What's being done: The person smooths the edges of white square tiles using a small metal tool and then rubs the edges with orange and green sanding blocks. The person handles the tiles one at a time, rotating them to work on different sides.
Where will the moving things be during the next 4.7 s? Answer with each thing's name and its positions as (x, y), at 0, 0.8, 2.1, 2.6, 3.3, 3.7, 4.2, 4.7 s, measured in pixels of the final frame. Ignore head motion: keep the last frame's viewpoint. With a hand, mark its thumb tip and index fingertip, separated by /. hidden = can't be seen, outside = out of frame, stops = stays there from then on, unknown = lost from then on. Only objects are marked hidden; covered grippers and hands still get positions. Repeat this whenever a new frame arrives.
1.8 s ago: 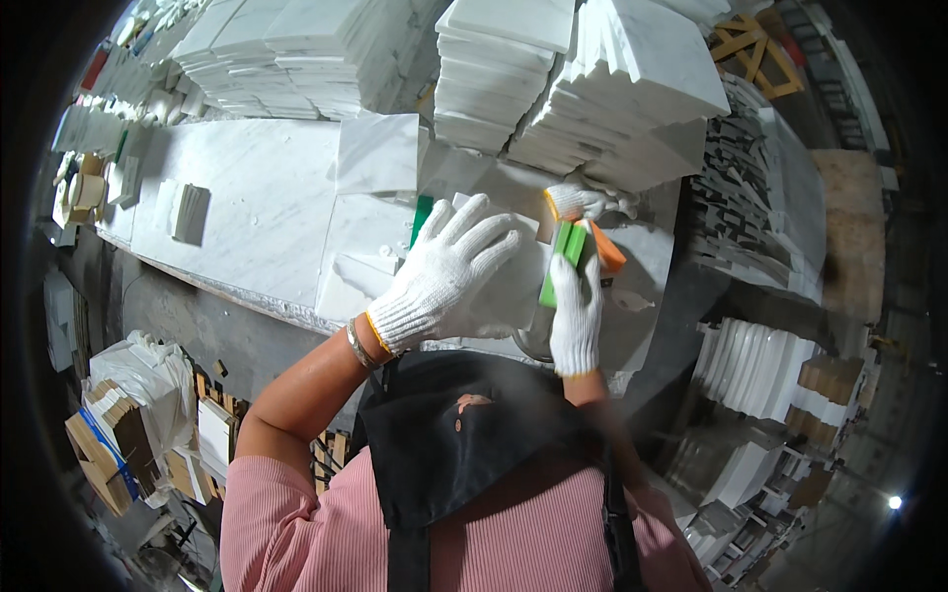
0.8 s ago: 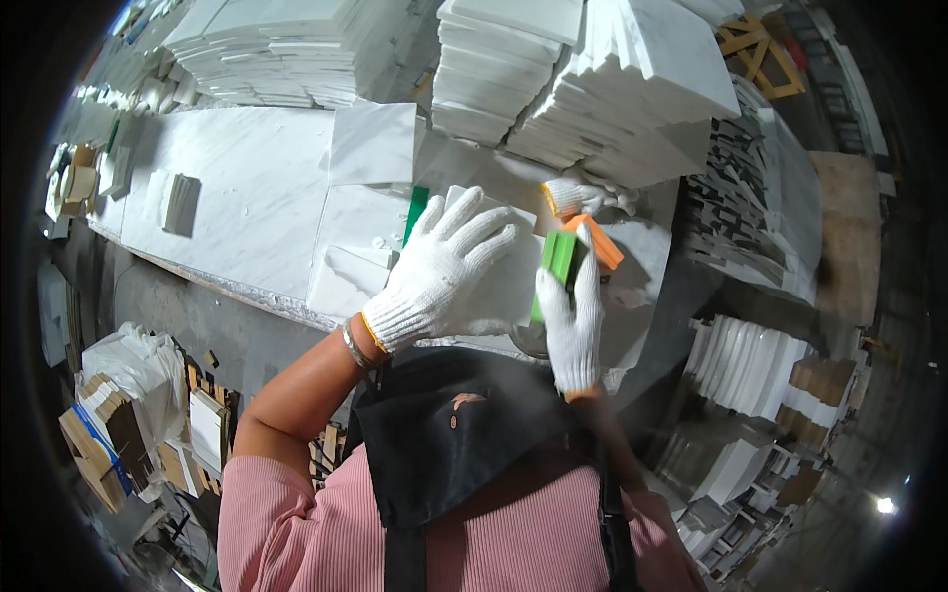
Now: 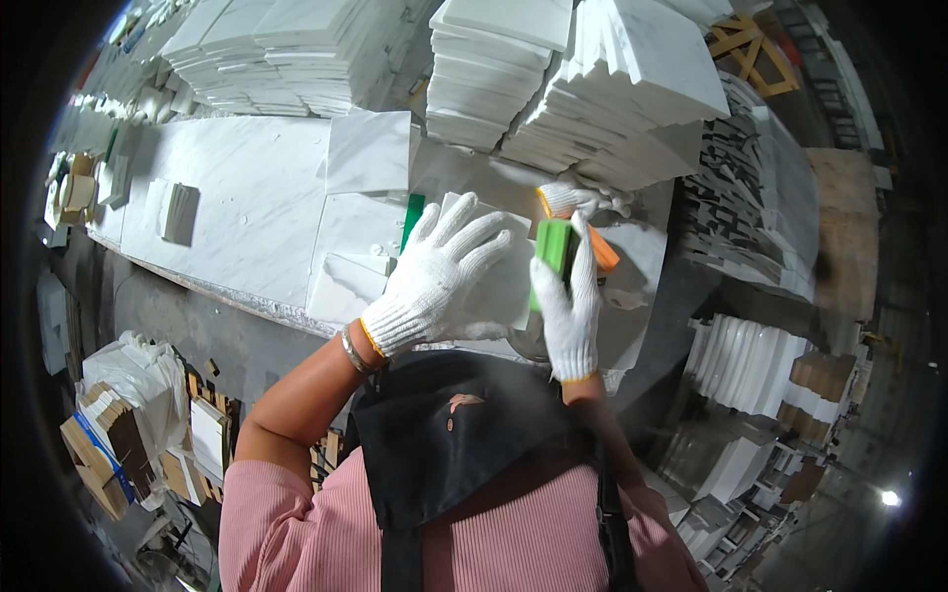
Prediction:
green sanding block: (550, 259) (648, 250) stops
white square marble tile: (490, 280) (494, 276) (499, 287) (487, 315) (494, 303) (494, 308) (502, 305) (519, 289)
left hand: (491, 319)/(507, 239) (422, 294)/(392, 227) (410, 293)/(423, 255) (462, 308)/(472, 291) (477, 320)/(482, 284) (471, 306)/(484, 282) (455, 265)/(475, 260) (453, 269)/(477, 264)
right hand: (535, 261)/(583, 217) (655, 237)/(673, 216) (550, 265)/(551, 257) (534, 301)/(546, 217) (553, 269)/(548, 243) (545, 309)/(560, 242) (554, 275)/(541, 247) (571, 266)/(558, 238)

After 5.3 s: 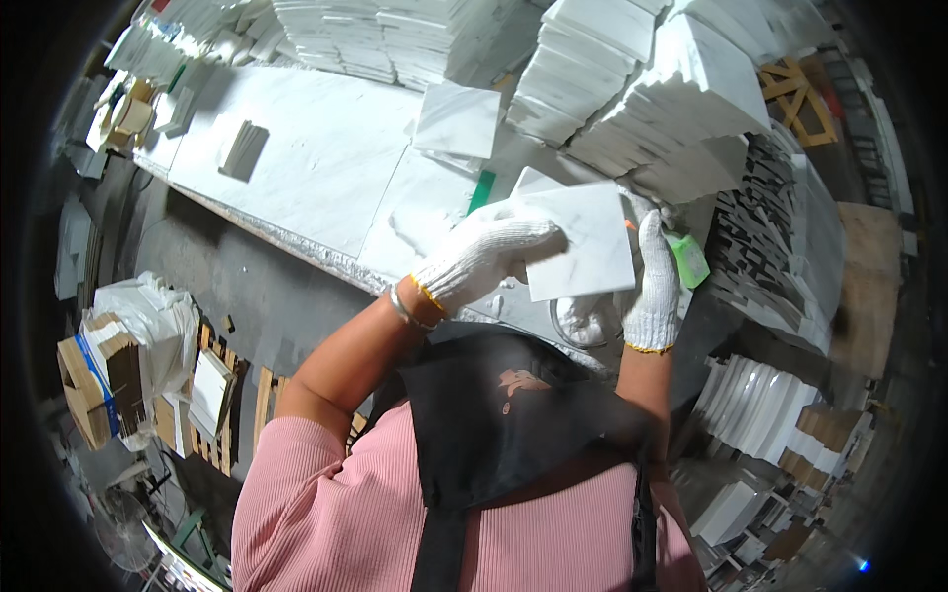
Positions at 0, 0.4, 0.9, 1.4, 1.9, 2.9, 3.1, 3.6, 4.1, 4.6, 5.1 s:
orange sanding block: (631, 225) (631, 225) (631, 225) (631, 225) (643, 242) (633, 259) (679, 238) (654, 255) (679, 252) (659, 277) (704, 252)
spare white glove with yellow cuff: (630, 205) (630, 205) (630, 205) (630, 205) (630, 205) (639, 200) (653, 223) (653, 223) (653, 223) (632, 227) (661, 192)
left hand: (543, 226)/(556, 221) (540, 227)/(553, 218) (547, 240)/(558, 226) (536, 258)/(524, 195) (524, 269)/(540, 183) (550, 280)/(576, 194) stops
right hand: (650, 217)/(623, 200) (614, 250)/(594, 249) (572, 287)/(575, 275) (578, 277)/(592, 250) (638, 248)/(655, 216) (631, 248)/(649, 224) (680, 229)/(699, 205) (647, 242)/(649, 208) (670, 237)/(676, 205) (627, 271)/(640, 270) (677, 250)/(672, 230)

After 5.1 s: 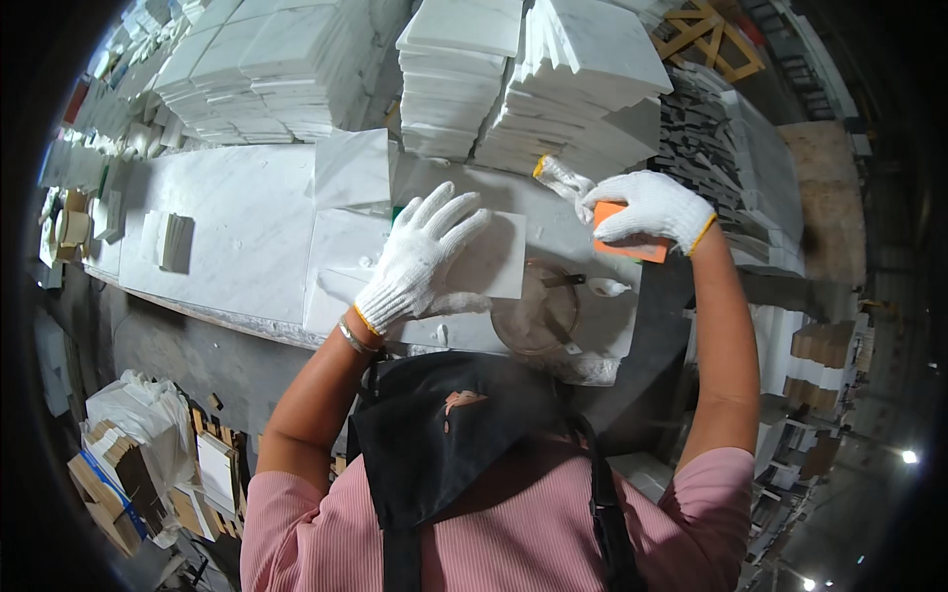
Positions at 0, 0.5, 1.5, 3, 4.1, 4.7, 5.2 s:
orange sanding block: (630, 232) (553, 258) (556, 258) (545, 265) (540, 217) (540, 239) (549, 259)
spare white glove with yellow cuff: (569, 184) (546, 199) stops
right hand: (605, 235)/(596, 214) (556, 240)/(567, 206) (567, 247)/(562, 215) (541, 269)/(559, 227) (526, 219)/(553, 183) (533, 229)/(544, 203) (540, 248)/(558, 212)

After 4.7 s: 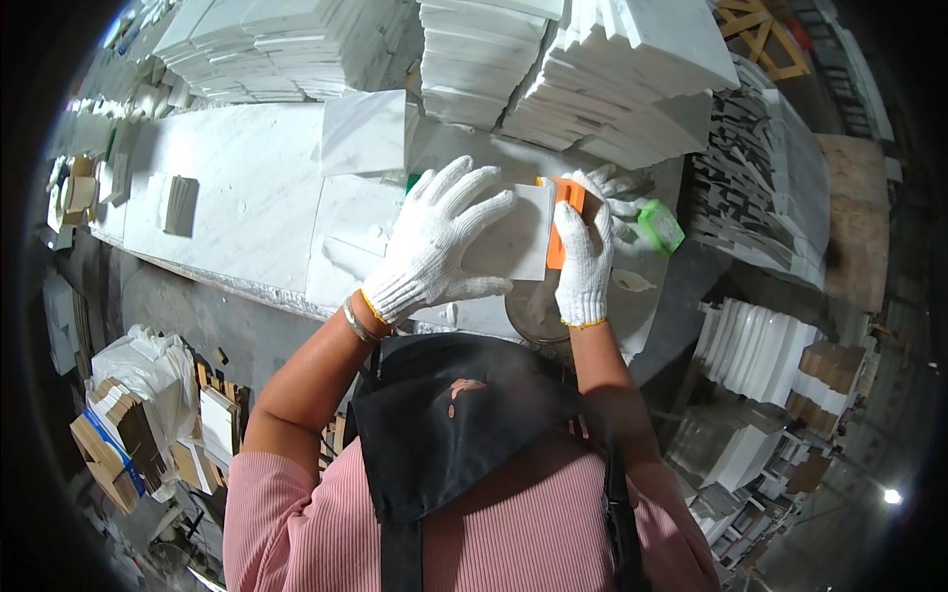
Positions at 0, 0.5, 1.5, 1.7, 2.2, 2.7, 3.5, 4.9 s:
orange sanding block: (566, 222) (571, 247) (566, 221) (570, 258) (562, 253) (561, 233) (576, 246) (559, 233)
right hand: (559, 211)/(574, 183) (565, 234)/(589, 197) (558, 215)/(583, 181) (562, 239)/(585, 202) (557, 234)/(583, 198) (550, 220)/(585, 184) (570, 225)/(592, 190) (554, 216)/(582, 179)

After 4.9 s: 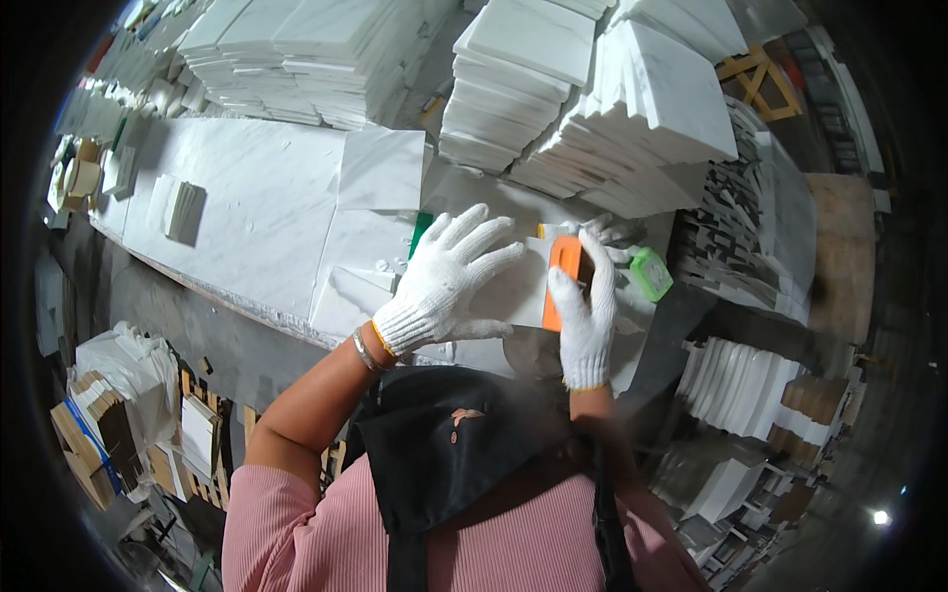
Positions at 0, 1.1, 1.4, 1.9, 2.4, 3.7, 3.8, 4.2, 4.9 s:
green sanding block: (649, 274) (649, 274) (649, 274) (648, 265) (561, 309) (554, 322) (557, 288) (545, 316) (581, 229)
orange sanding block: (561, 281) (576, 239) (591, 226) (571, 235) stops
right hand: (556, 263)/(584, 228) (561, 224)/(591, 197) (577, 235)/(597, 201) (639, 274)/(657, 244) (567, 307)/(602, 259) (542, 311)/(580, 270) (543, 284)/(580, 247) (537, 312)/(569, 273) (566, 225)/(599, 188)

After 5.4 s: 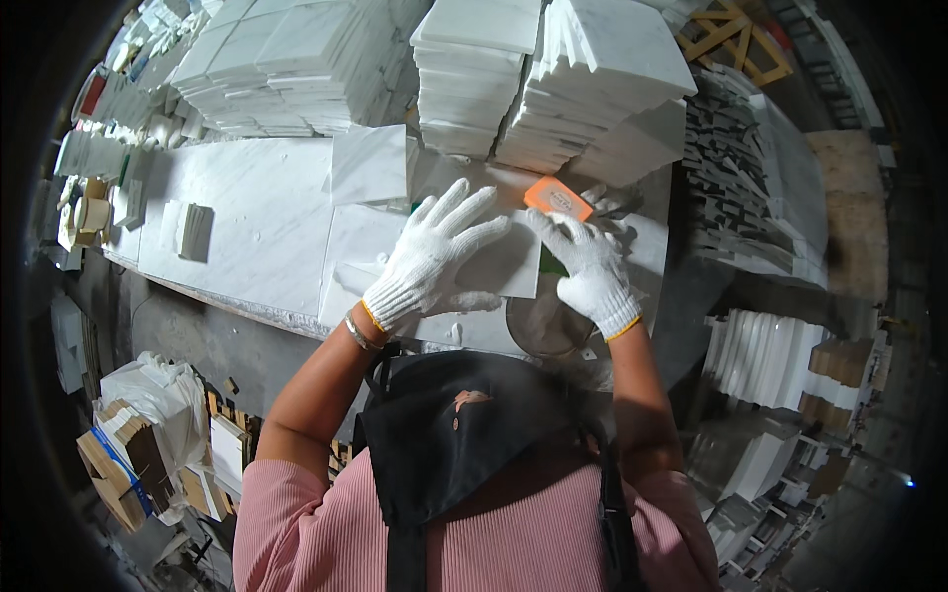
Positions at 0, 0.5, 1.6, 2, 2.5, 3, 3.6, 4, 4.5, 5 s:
green sanding block: (551, 255) (572, 309) (557, 326) (561, 312) (559, 314) (592, 285) (553, 273) (547, 262) (555, 233) (554, 244)
left hand: (489, 304)/(506, 222) (490, 300)/(504, 219) (473, 292)/(509, 204) (459, 275)/(507, 207) (482, 298)/(478, 204) (482, 288)/(497, 208) (490, 287)/(502, 214) (491, 294)/(501, 215) stops
right hand: (568, 275)/(527, 218) (565, 327)/(561, 276) (561, 345)/(532, 302) (576, 339)/(560, 273) (571, 331)/(556, 245) (600, 292)/(597, 239) (545, 274)/(565, 225) (538, 262)/(559, 215) (539, 243)/(563, 198) (538, 247)/(561, 203)

